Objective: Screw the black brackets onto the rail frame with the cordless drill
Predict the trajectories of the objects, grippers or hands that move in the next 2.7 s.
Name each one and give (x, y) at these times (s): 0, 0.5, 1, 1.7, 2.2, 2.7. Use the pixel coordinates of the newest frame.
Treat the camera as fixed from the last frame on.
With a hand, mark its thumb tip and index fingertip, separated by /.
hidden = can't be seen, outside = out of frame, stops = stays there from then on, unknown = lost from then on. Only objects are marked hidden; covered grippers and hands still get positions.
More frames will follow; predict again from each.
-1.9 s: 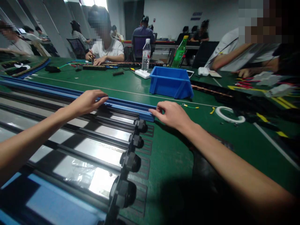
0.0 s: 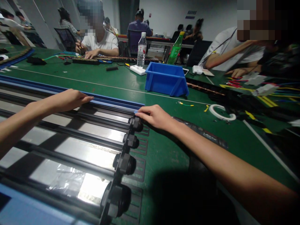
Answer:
left hand: (93, 100)/(82, 106) (92, 102)/(89, 102) (83, 103)/(81, 102) (81, 103)/(81, 101) (81, 103)/(82, 103) (81, 105)/(79, 107)
right hand: (137, 115)/(138, 119) (138, 113)/(138, 117) outside outside outside outside

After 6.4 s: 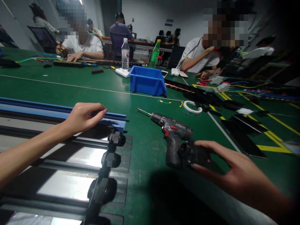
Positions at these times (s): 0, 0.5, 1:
black plastic bracket: (195, 154) (185, 119) (203, 114)
right hand: (193, 163)/(192, 146) (187, 127)/(188, 114) (201, 120)/(205, 111)

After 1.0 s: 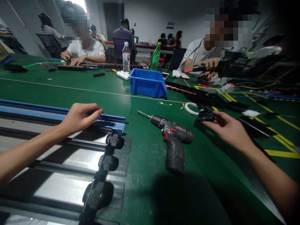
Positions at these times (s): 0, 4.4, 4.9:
black plastic bracket: (205, 116) (203, 124) (203, 124)
black plastic bracket: hidden (249, 131) (249, 163)
right hand: (203, 123)/(207, 114) (229, 130)/(249, 124) (239, 162)/(237, 154)

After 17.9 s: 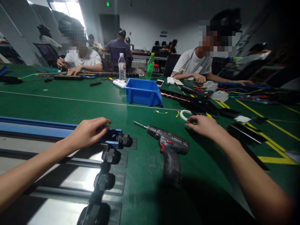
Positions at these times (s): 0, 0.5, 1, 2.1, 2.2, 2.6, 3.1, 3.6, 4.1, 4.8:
black and red cordless drill: (171, 146) (171, 146) (171, 146) (171, 146) (171, 146) (171, 146) (171, 146) (171, 146) (170, 146) (207, 130)
left hand: (107, 129)/(110, 125) (107, 128)/(109, 126) (107, 129)/(109, 126) (119, 150)/(124, 150) (118, 150)/(123, 152) (120, 151)/(123, 153) (118, 145)/(122, 145) (111, 132)/(111, 132) stops
right hand: (187, 124)/(188, 122) (184, 125)/(186, 123) (183, 120)/(183, 121) (125, 148)/(123, 138) (126, 148)/(124, 137) (125, 147)/(124, 138) (125, 145)/(126, 138) (171, 152)/(176, 154) (162, 157)/(172, 170) (209, 151)/(198, 144)

